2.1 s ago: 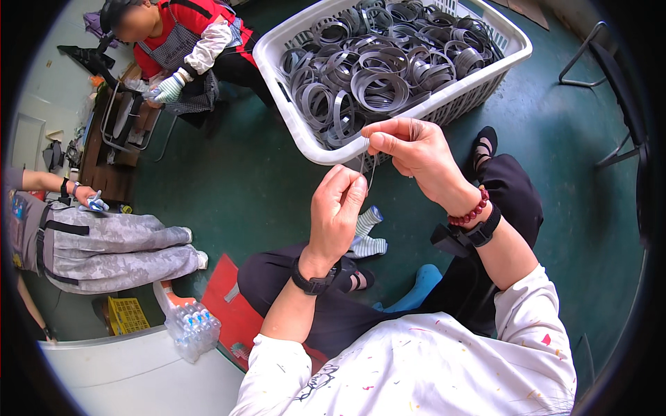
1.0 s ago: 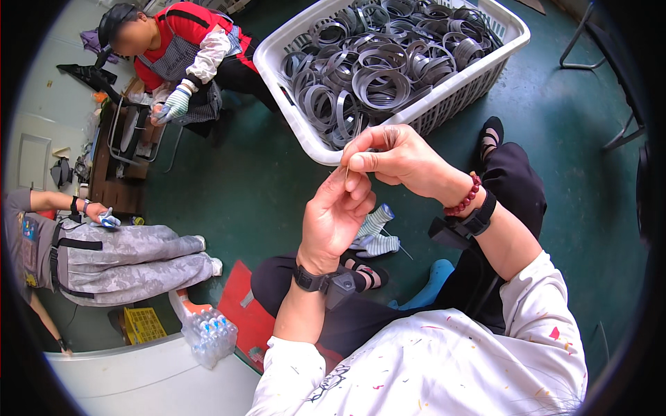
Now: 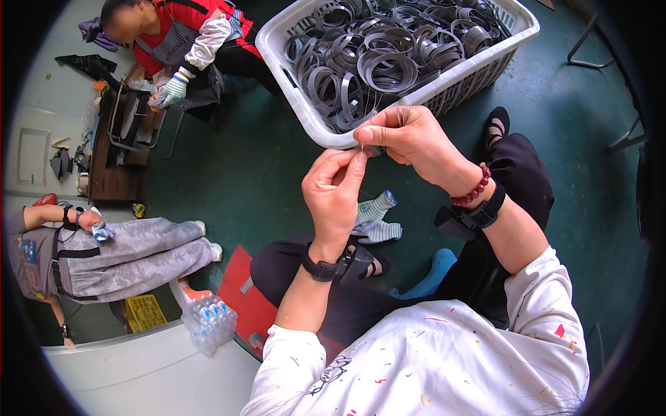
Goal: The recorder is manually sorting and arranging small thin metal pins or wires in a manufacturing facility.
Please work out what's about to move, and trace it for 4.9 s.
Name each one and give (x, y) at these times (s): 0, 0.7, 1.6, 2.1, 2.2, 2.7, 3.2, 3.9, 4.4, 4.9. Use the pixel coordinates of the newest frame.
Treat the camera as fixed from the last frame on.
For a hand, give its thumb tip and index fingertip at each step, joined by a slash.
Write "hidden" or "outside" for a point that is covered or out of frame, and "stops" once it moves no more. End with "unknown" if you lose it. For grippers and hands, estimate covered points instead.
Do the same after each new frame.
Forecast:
long thin silver wire: (362, 149) (364, 156) (364, 153) (363, 152) (362, 153) (365, 148) (365, 147) (375, 151) (377, 201) hidden
small bunch of short metal pins: (403, 115) (403, 122) (409, 113) (414, 105) (414, 105) (422, 100) (423, 101) (425, 103) (390, 139) hidden
left hand: (363, 155)/(367, 151) (360, 160)/(374, 158) (359, 163)/(372, 159) (361, 165)/(363, 156) (359, 161)/(364, 155) (358, 162)/(365, 155) (356, 161)/(363, 155) (366, 163)/(379, 165) (361, 155)/(365, 152) (379, 152)/(381, 151)
right hand: (362, 134)/(364, 136) (363, 144)/(362, 145) (366, 133)/(365, 133) (372, 124)/(369, 123) (372, 124)/(369, 122) (379, 112)/(373, 113) (384, 111)/(374, 114) (386, 109)/(376, 114) (376, 94)/(348, 102) (370, 93)/(349, 91)

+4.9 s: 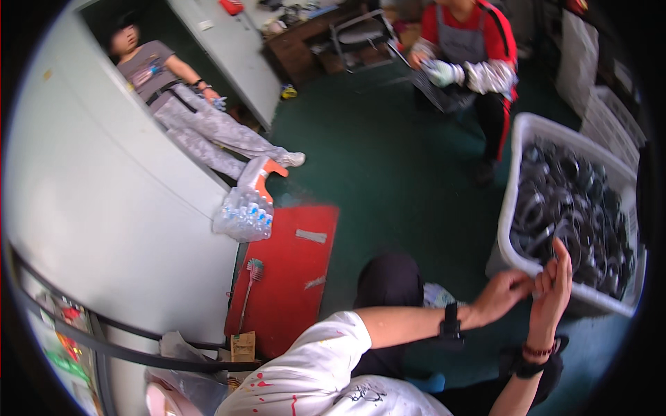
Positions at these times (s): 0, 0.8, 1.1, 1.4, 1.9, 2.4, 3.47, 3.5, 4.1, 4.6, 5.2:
small bunch of short metal pins: hidden hidden hidden hidden hidden hidden (561, 256) (562, 256) (541, 268) (561, 258) (557, 262)
left hand: (531, 289)/(530, 289) (527, 287)/(527, 284) (533, 292)/(530, 289) (536, 298)/(531, 296) (539, 270)/(537, 281) (545, 285)/(535, 292) (544, 275)/(542, 288) (544, 276)/(542, 290) (541, 274)/(540, 285) (542, 275)/(534, 286) (548, 280)/(537, 295)
right hand: (566, 258)/(558, 241) (569, 245)/(563, 233) (589, 249)/(584, 235) (593, 253)/(589, 238) (548, 262)/(538, 256) (576, 261)/(569, 264) (557, 263)/(550, 270) (558, 263)/(550, 270) (551, 261)/(544, 266) (558, 259)/(554, 264) (573, 260)/(569, 261)

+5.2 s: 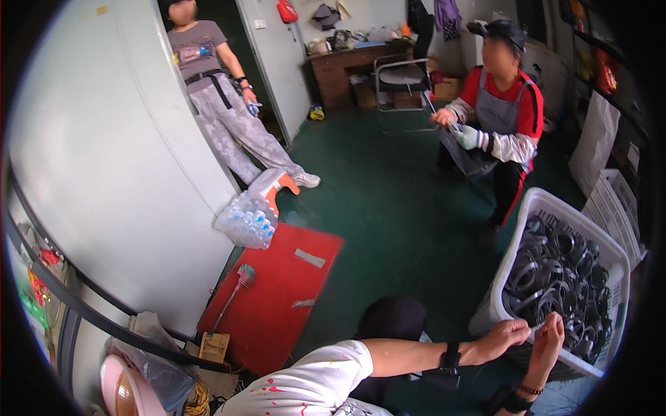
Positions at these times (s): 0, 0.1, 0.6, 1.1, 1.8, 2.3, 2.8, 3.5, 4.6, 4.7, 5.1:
long thin silver wire: hidden hidden (488, 366) (492, 349) (505, 337) (478, 306) hidden hidden hidden hidden hidden
small bunch of short metal pins: (540, 315) (539, 315) (536, 318) (525, 278) (458, 209) (321, 279) (292, 286) (306, 302) hidden hidden hidden
left hand: (530, 329)/(518, 341) (529, 331)/(520, 344) (521, 325)/(512, 340) (513, 289)/(510, 302) (454, 220)/(457, 232) (323, 282)/(328, 286) (294, 291)/(299, 295) (307, 308)/(314, 311) (304, 310)/(304, 301) (303, 310)/(302, 305) (306, 305)/(303, 301)
right hand: (554, 315)/(550, 315) (555, 317)/(553, 316) (572, 316)/(567, 315) (511, 333)/(496, 339) (501, 354)/(493, 359) (472, 320)/(466, 326) (438, 293)/(435, 298) (453, 302)/(447, 301) stops

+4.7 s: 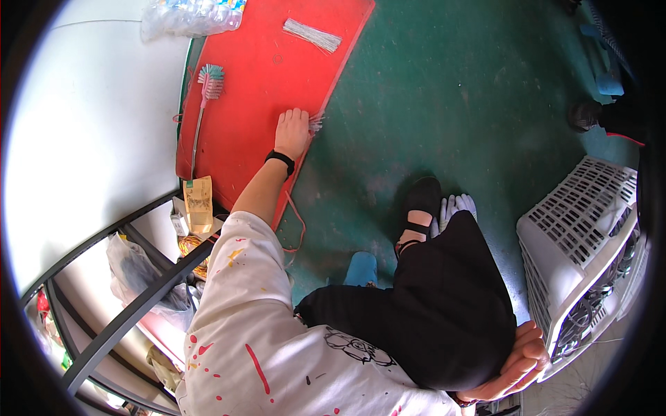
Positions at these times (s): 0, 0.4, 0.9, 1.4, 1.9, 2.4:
long thin silver wire: hidden hidden (552, 249) (542, 263) (513, 222) (505, 223)
loose pile of short metal pins: (313, 123) (311, 115) (366, 141) (344, 62) (350, 6) (350, 8)
left hand: (306, 128)/(303, 119) (308, 122)/(304, 117) (376, 122)/(377, 136) (355, 55)/(353, 65) (341, 8)/(346, 5) (339, 7)/(345, 3)
right hand: (534, 366)/(533, 344) (536, 367)/(532, 349) (531, 280)/(520, 278) (521, 294)/(511, 291) (502, 252)/(494, 253) (493, 252)/(486, 253)

